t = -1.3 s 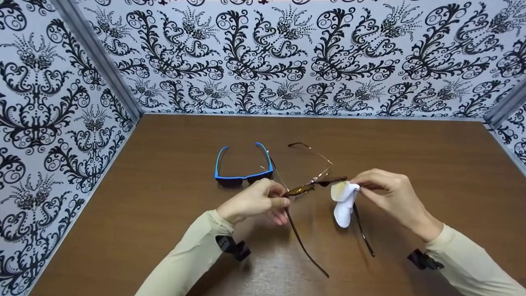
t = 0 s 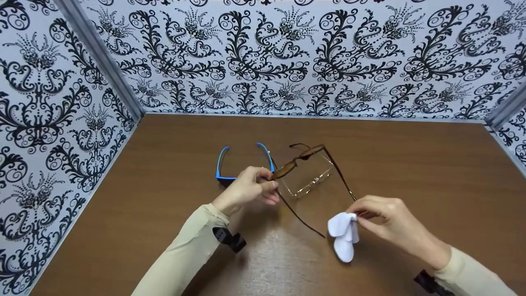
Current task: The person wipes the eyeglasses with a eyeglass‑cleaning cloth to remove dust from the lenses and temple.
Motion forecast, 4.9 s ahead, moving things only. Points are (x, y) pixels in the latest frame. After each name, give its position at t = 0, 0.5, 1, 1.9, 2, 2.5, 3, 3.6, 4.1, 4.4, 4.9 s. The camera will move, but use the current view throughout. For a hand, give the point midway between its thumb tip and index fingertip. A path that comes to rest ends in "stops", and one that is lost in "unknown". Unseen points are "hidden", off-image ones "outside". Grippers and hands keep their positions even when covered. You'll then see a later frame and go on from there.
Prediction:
brown sunglasses with amber lenses: (298, 160) (310, 164) (322, 175) (328, 175) (327, 174) (320, 170) (328, 185) (332, 185) (313, 166) (305, 158) (305, 156)
white cleaning cloth: (344, 234) (320, 237) (307, 221) (317, 236) (320, 241) (336, 257) (310, 241) (310, 224) (323, 246) (336, 249) (324, 241)
left hand: (279, 188) (290, 194) (300, 201) (303, 195) (302, 194) (297, 191) (300, 203) (304, 204) (290, 188) (282, 179) (283, 177)
right hand: (353, 219) (325, 221) (311, 211) (319, 223) (321, 228) (331, 243) (315, 226) (316, 211) (328, 232) (338, 233) (327, 225)

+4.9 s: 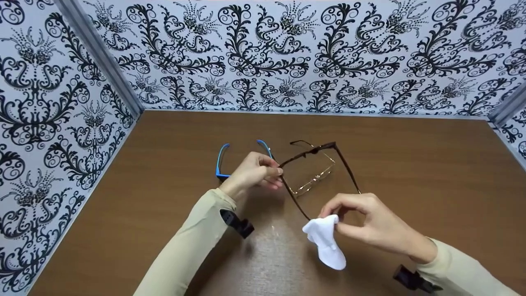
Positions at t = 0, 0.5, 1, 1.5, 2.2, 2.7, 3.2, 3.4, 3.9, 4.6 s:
brown sunglasses with amber lenses: (307, 153) (316, 161) (330, 165) (327, 162) (323, 158) (335, 161) (333, 158) (328, 153) (329, 142) (378, 128)
white cleaning cloth: (325, 240) (316, 236) (303, 209) (308, 224) (324, 239) (312, 213) (316, 219) (322, 228) (338, 231) (342, 236)
left hand: (284, 174) (292, 181) (301, 185) (302, 186) (300, 185) (312, 189) (310, 184) (305, 179) (304, 164) (346, 142)
right hand: (329, 224) (312, 214) (306, 193) (311, 212) (325, 226) (314, 197) (320, 208) (326, 217) (346, 219) (349, 223)

